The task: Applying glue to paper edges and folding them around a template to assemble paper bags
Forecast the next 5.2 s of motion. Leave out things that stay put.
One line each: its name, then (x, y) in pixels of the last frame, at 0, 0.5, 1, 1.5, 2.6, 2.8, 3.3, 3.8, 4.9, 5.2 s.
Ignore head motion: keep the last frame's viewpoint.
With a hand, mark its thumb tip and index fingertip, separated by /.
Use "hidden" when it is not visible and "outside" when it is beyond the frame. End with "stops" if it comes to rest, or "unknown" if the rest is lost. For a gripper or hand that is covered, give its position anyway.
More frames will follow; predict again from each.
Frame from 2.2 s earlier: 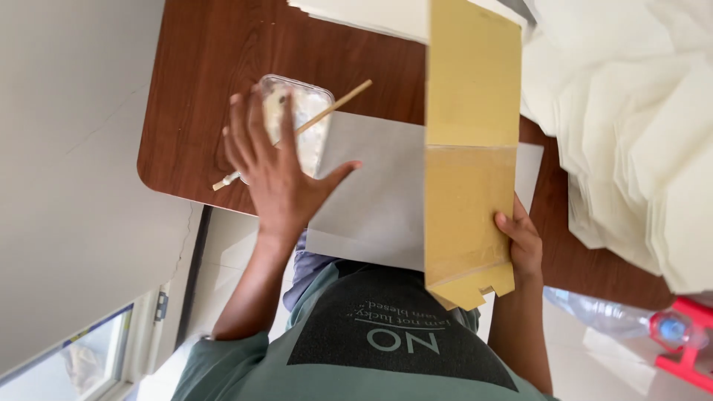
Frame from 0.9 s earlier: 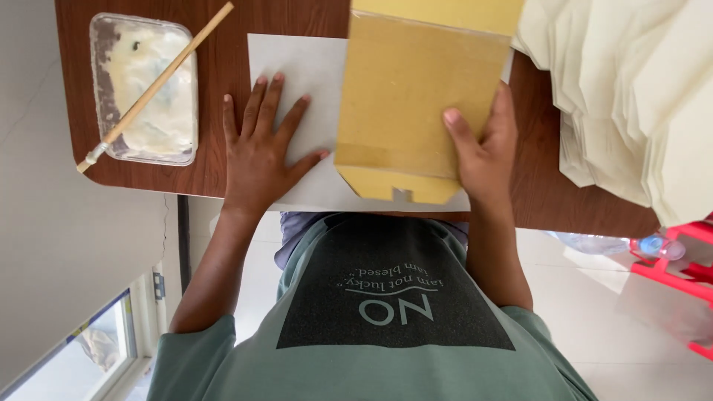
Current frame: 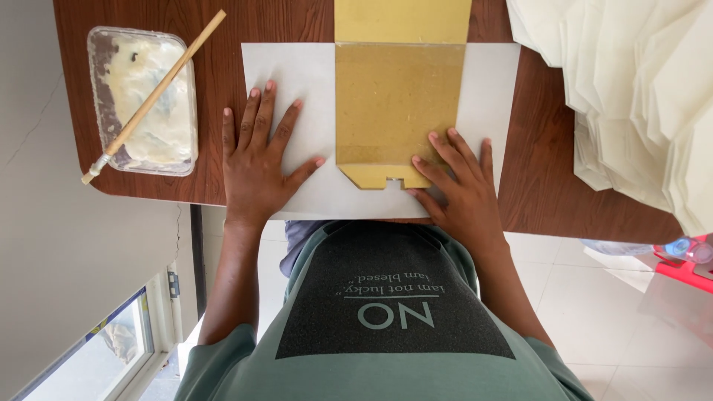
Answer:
right hand: (407, 188)/(411, 161) (414, 190)/(412, 163) (416, 189)/(413, 163) stops

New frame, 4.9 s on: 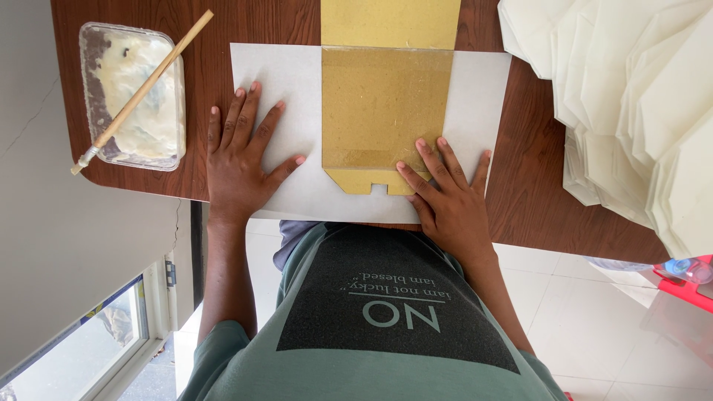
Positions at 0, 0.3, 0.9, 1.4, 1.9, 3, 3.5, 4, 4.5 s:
white paper sheet: (312, 133) (312, 133) (312, 133) (311, 135) (312, 129) (313, 139) (317, 136) (312, 141) (382, 133)
left hand: (309, 154)/(284, 104) (310, 154)/(284, 103) (309, 154)/(284, 103) (235, 207)/(247, 206) (259, 203)/(267, 219) (277, 249)/(237, 204) (286, 203)/(252, 201) (302, 213)/(297, 218) (402, 227)/(411, 217)

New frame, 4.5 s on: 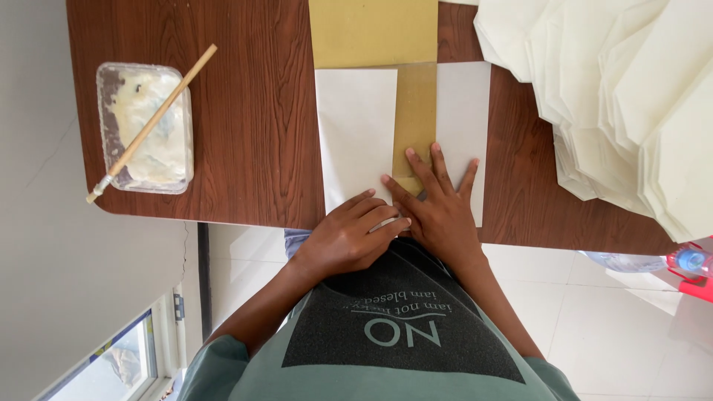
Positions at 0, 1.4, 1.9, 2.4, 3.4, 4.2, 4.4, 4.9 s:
white paper sheet: (373, 143) (384, 151) (378, 151) (380, 148) (383, 158) (390, 150) stops
left hand: (400, 231)/(408, 220) (384, 175)/(393, 107) (355, 107)/(383, 95) (361, 105)/(381, 97) (380, 147)/(395, 94) (382, 154)/(395, 96) (380, 155)/(394, 94) (377, 157)/(409, 116)
right hand: (394, 201)/(383, 177) (401, 201)/(406, 160) (402, 189)/(395, 170) (330, 258)/(305, 222) (404, 131)/(411, 89) (459, 132)/(499, 87) (456, 117)/(463, 121) (460, 113)/(468, 124)

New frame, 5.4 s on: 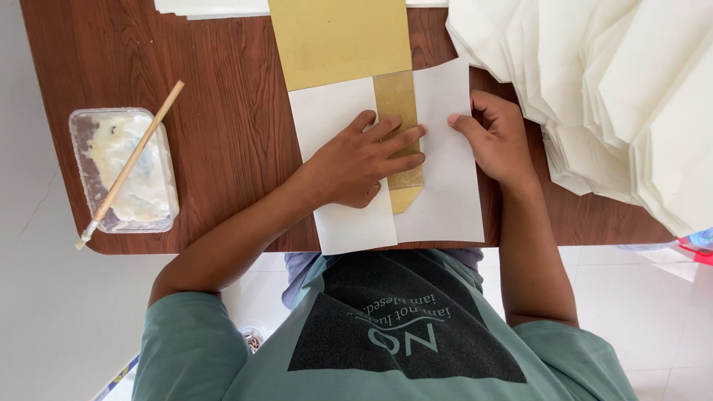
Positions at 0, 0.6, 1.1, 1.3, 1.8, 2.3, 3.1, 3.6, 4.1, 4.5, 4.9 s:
white paper sheet: (384, 192) (376, 192) (373, 171) (373, 165) (368, 163) (362, 160) stops
left hand: (370, 178)/(416, 160) (363, 175)/(409, 161) (360, 172)/(400, 128) (371, 171)/(361, 91) (374, 173)/(366, 81) (375, 172)/(366, 79) (373, 173)/(366, 76) (372, 175)/(367, 80) (357, 175)/(344, 91) stops
right hand: (450, 114)/(460, 129) (451, 113)/(463, 129) (448, 112)/(459, 131) (440, 117)/(450, 136) (380, 130)/(397, 141) (371, 134)/(386, 146) (363, 134)/(384, 148) (395, 122)/(387, 101) (377, 149)/(381, 88) (366, 165)/(378, 88) (368, 179)/(373, 97)

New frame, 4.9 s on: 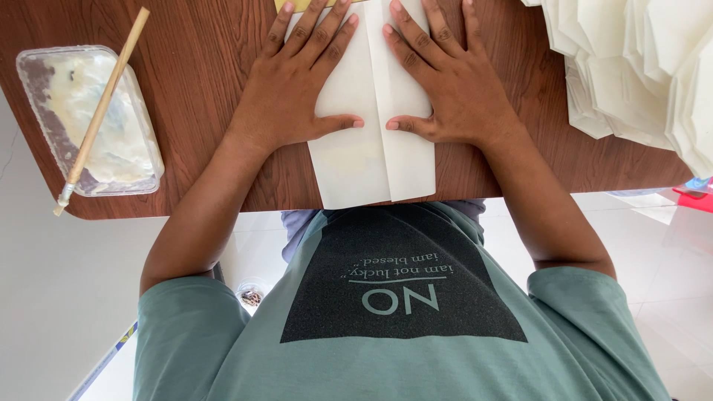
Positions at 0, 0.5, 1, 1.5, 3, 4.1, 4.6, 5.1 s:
left hand: (370, 123)/(356, 17) (370, 128)/(356, 19) (369, 125)/(348, 37) (367, 151)/(352, 34) (377, 156)/(356, 32) unknown
right hand: (381, 126)/(385, 26) (378, 172)/(373, 88) (414, 198)/(394, 167) (405, 127)/(410, 40) (397, 149)/(394, 55) (381, 157)/(370, 92) (416, 183)/(406, 174) unknown

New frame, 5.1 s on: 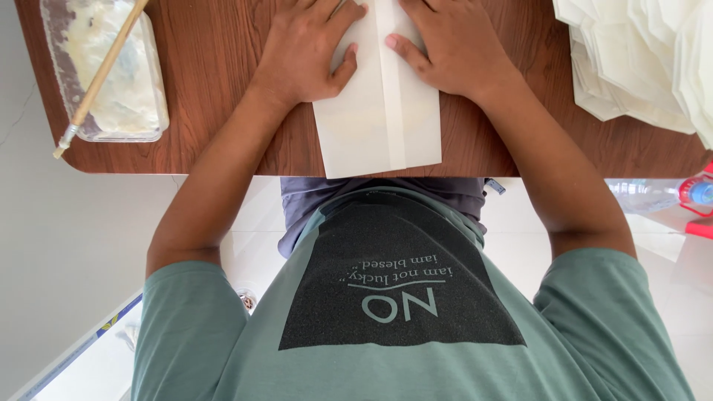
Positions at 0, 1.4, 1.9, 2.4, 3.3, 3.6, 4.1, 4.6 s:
white paper sheet: (374, 74) (374, 74) (374, 74) (368, 68) (376, 56) outside stops
wooden glue brush: (107, 60) (107, 60) (107, 60) (107, 60) (107, 60) (107, 60) (107, 60) (211, 88)
left hand: (354, 45)/(359, 11) (360, 32)/outside (357, 30)/outside (356, 26)/outside outside (150, 31)/outside (172, 95)/(0, 41) (135, 103)/(108, 112)

